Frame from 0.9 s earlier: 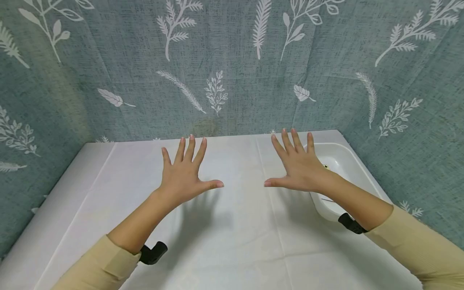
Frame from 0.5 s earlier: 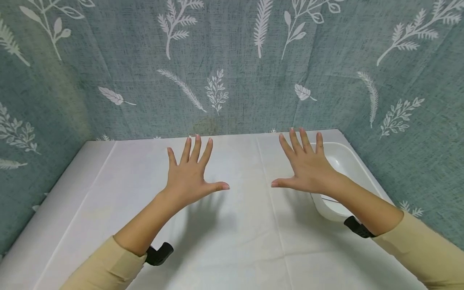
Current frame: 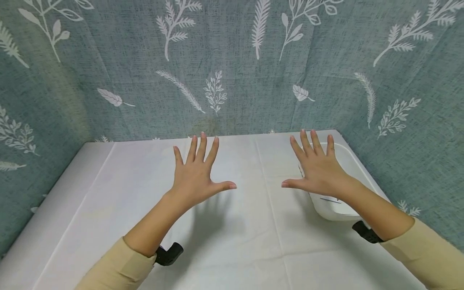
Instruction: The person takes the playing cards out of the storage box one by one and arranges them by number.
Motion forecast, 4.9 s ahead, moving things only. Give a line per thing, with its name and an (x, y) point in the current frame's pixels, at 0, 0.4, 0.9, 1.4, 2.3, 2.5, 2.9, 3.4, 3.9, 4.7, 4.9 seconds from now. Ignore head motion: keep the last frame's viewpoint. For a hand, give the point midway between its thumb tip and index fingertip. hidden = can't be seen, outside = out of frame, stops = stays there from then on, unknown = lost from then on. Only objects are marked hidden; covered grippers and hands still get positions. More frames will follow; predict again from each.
left hand: (221, 162) (229, 162) (241, 163) (259, 163) (287, 166) (293, 169) unknown

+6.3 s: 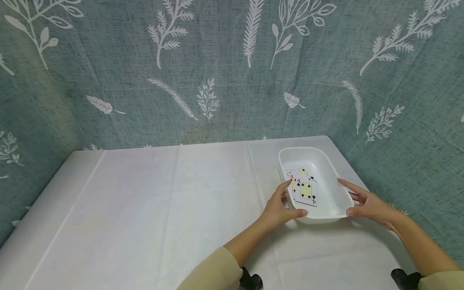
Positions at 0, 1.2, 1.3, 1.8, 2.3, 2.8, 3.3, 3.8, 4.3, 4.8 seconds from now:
white plastic storage box: (315, 184) (299, 184) (298, 184) (288, 184) (281, 184) (274, 184) (266, 186) (261, 186) (254, 187) (249, 187)
four of spades playing card: (306, 191) (292, 191) (291, 190) (281, 191) (275, 191) (268, 191) (261, 193) (256, 193) (250, 194) (244, 195)
four of diamonds playing card: (295, 186) (282, 185) (280, 186) (271, 185) (265, 186) (258, 187) (251, 187) (246, 188) (240, 188) (235, 189)
left hand: (293, 194) (276, 194) (273, 194) (263, 195) (256, 196) unknown
right hand: (333, 193) (318, 193) (315, 194) (306, 194) (300, 194) (292, 194) (285, 195) (279, 196) (272, 198) (266, 198)

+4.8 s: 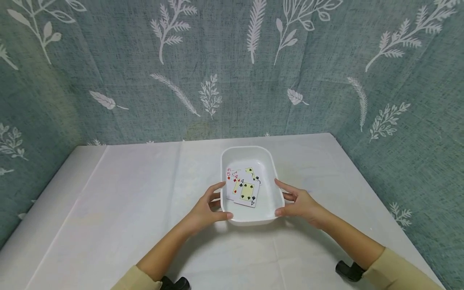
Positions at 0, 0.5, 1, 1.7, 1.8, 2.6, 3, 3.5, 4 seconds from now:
white plastic storage box: (251, 184) (248, 186) (240, 187) (233, 192) (234, 192) stops
four of spades playing card: (246, 192) (244, 192) (238, 195) (231, 199) stops
four of diamonds playing card: (237, 186) (235, 187) (228, 189) (222, 192) stops
left hand: (224, 198) (221, 199) (211, 202) (204, 207) (204, 207) (206, 209) (203, 204) (202, 191) (212, 185)
right hand: (268, 195) (266, 196) (259, 199) (252, 206) stops

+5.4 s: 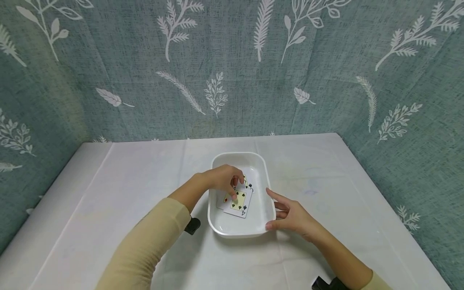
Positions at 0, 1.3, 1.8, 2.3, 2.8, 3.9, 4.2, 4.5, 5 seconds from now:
four of spades playing card: (239, 201) (242, 200) (247, 189) (247, 178) (235, 170) (199, 158) (194, 161) (195, 164) (197, 164)
left hand: (234, 192) (235, 193) (239, 180) (236, 169) (225, 159) (190, 147) (186, 151) (186, 154) (188, 157)

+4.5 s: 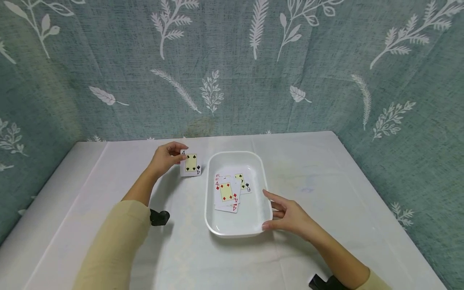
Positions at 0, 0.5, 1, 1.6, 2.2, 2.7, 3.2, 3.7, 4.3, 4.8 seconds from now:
four of diamonds playing card: (226, 192) (226, 192) (226, 192) (226, 192) (226, 192) (226, 192) (226, 192) (227, 192) (235, 192) (236, 193)
left hand: (182, 153) (184, 157) (181, 157) (186, 161) (202, 158) (218, 163) (228, 177) (222, 183) (227, 186) (227, 188)

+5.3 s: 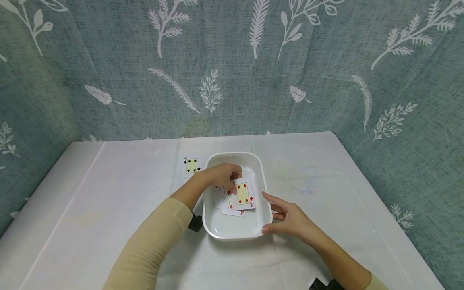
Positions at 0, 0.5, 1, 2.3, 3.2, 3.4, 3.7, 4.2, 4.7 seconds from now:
four of diamonds playing card: (243, 193) (247, 181) (244, 176) (208, 160) (176, 159) (170, 159) (167, 164) stops
left hand: (232, 186) (236, 170) (235, 163) (199, 148) (167, 146) (161, 146) (158, 151) (159, 155) (161, 157)

